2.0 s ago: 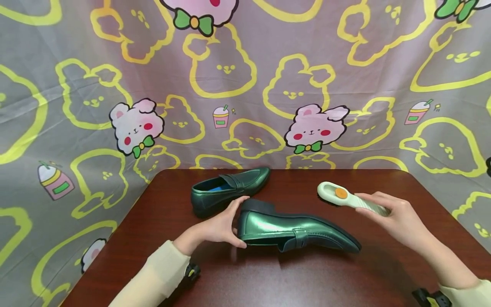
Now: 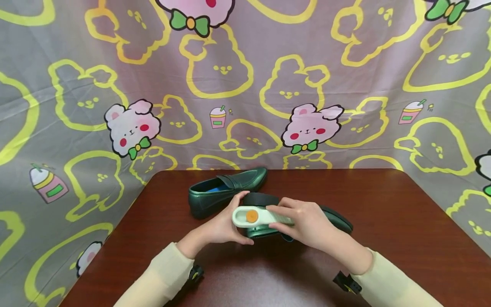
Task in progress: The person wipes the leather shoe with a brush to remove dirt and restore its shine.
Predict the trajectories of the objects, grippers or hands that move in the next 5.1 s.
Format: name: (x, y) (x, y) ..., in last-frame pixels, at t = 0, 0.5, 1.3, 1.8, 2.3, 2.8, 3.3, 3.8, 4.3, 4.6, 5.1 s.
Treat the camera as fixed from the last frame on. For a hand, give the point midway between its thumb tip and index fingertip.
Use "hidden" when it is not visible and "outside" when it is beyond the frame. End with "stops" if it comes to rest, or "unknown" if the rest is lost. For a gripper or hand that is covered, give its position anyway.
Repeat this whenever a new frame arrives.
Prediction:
pale green shoe brush with orange button: (263, 217) (268, 224) (275, 226) (290, 198) (280, 222) (282, 232) (294, 202) (292, 220) (291, 227) (296, 217) (293, 228)
right hand: (269, 219) (273, 224) (280, 227) (294, 205) (285, 223) (288, 232) (299, 209) (297, 221) (296, 228) (300, 220) (299, 228)

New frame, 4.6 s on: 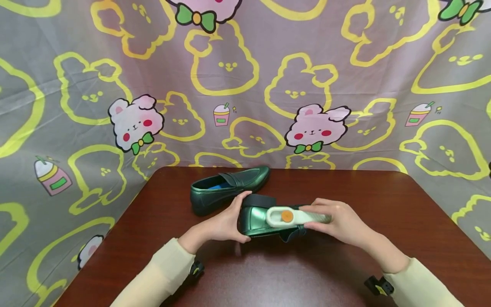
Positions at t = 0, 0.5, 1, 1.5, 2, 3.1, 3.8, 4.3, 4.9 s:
pale green shoe brush with orange button: (298, 217) (296, 227) (305, 209) (301, 212) (298, 234) (319, 211) (325, 219) (328, 224) (345, 208)
right hand: (303, 220) (302, 228) (308, 214) (306, 215) (305, 232) (324, 215) (329, 222) (332, 226) (347, 214)

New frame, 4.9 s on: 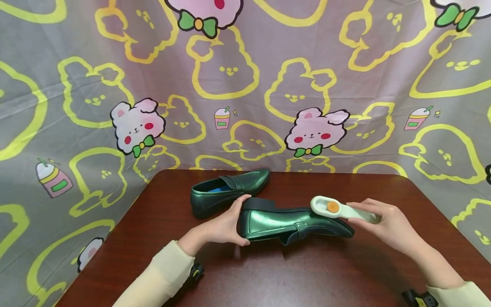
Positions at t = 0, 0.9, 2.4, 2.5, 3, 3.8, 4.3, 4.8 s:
pale green shoe brush with orange button: (344, 211) (339, 220) (346, 224) (341, 226) (357, 212) (358, 218) (364, 218) (360, 227)
right hand: (347, 217) (343, 224) (353, 228) (348, 229) (361, 217) (363, 221) (370, 222) (369, 228)

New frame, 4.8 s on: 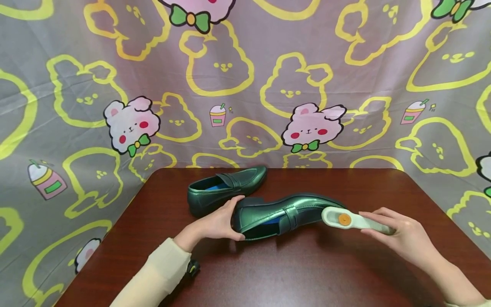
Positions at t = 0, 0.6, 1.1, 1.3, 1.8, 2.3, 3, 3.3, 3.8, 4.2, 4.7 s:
green leather loafer: (288, 216) (287, 216) (288, 216) (288, 218) (289, 218) (291, 224) (288, 222) (288, 222) (286, 209) (282, 207) (275, 208)
pale green shoe brush with orange button: (357, 222) (381, 211) (353, 210) (363, 202) (356, 205) (351, 205) (352, 205) (352, 205) (354, 205) stops
left hand: (244, 216) (244, 217) (244, 217) (244, 217) (245, 218) (245, 221) (242, 220) (242, 220) (250, 208) (249, 209) (243, 214)
right hand: (366, 223) (386, 216) (360, 213) (369, 207) (363, 210) (358, 209) (358, 209) (360, 210) stops

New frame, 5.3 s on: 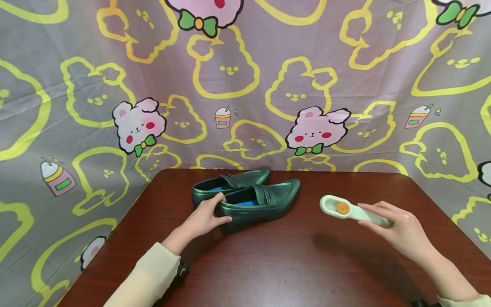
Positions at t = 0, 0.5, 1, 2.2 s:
left hand: (229, 212) (224, 211) (220, 198) unknown

